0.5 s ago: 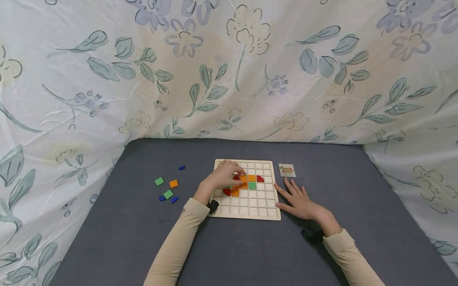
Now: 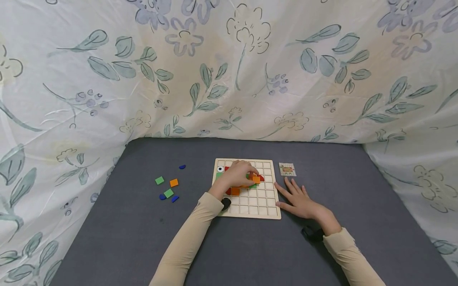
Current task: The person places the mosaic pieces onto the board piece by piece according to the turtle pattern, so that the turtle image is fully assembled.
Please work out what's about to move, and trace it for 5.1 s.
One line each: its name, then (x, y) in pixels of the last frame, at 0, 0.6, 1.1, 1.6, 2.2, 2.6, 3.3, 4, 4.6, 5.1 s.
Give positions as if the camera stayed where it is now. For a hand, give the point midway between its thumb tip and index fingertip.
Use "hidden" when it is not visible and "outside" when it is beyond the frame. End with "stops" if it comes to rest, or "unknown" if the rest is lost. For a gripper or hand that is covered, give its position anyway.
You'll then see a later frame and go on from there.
left hand: (259, 180) (260, 181) (264, 185) (263, 186) (263, 187) (257, 184) (238, 183) (216, 188) (186, 180) (166, 179)

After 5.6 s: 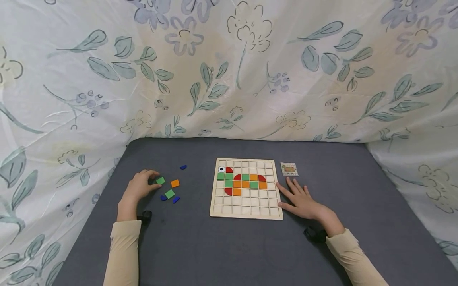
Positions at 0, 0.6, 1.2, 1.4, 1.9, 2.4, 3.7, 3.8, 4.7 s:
green square tile: (160, 180) (164, 181) (188, 179) (195, 180) (213, 186) (226, 187) (245, 192) stops
left hand: (160, 181) (163, 183) (188, 181) (196, 182) (214, 188) (227, 190) (247, 194) (247, 194) (242, 192)

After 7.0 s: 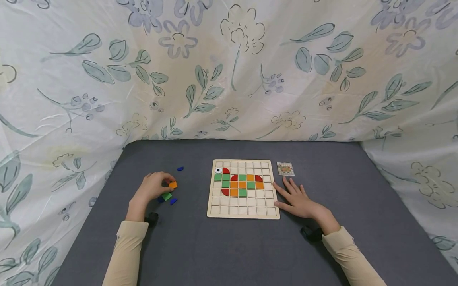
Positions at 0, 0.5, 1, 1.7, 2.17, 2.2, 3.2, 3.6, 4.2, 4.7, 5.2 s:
orange square tile: (172, 185) (186, 184) (203, 185) (227, 188) (238, 192) (239, 192) (250, 193) stops
left hand: (175, 186) (188, 186) (206, 186) (230, 190) (242, 193) (242, 193) (253, 194) (253, 194) (249, 195) (232, 193) (212, 195)

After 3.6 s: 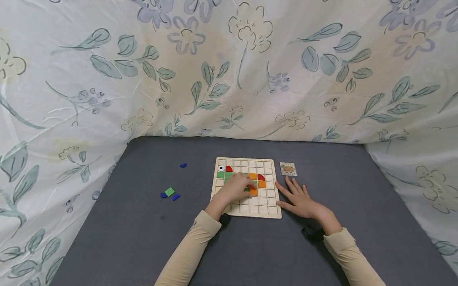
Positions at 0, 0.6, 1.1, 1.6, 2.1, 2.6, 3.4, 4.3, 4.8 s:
green square tile: (170, 191) (170, 191) (170, 191) (170, 191) (170, 191) (170, 191) (171, 192) (194, 186) (212, 185)
left hand: (256, 193) (252, 193) (235, 191) (215, 192) (196, 192) (178, 193) (173, 193) (196, 187) (215, 186)

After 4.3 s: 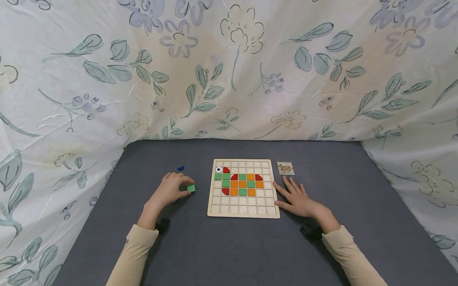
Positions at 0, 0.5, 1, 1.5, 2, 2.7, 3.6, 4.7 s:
green square tile: (191, 188) (209, 187) (224, 186) (240, 187) (253, 190) (260, 192) stops
left hand: (193, 190) (212, 188) (227, 187) (242, 188) (257, 191) (264, 194) (254, 191) (204, 177)

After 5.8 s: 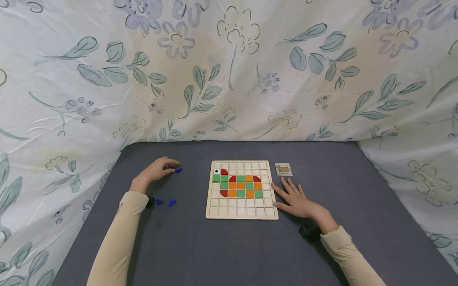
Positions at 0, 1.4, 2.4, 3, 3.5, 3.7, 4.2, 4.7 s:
blue semicircle tile: (178, 170) (181, 168) (177, 169) (179, 171) (187, 170) (194, 169) (213, 169) (230, 173)
left hand: (178, 168) (183, 169) (178, 171) (179, 172) (187, 171) (194, 170) (213, 171) (232, 175)

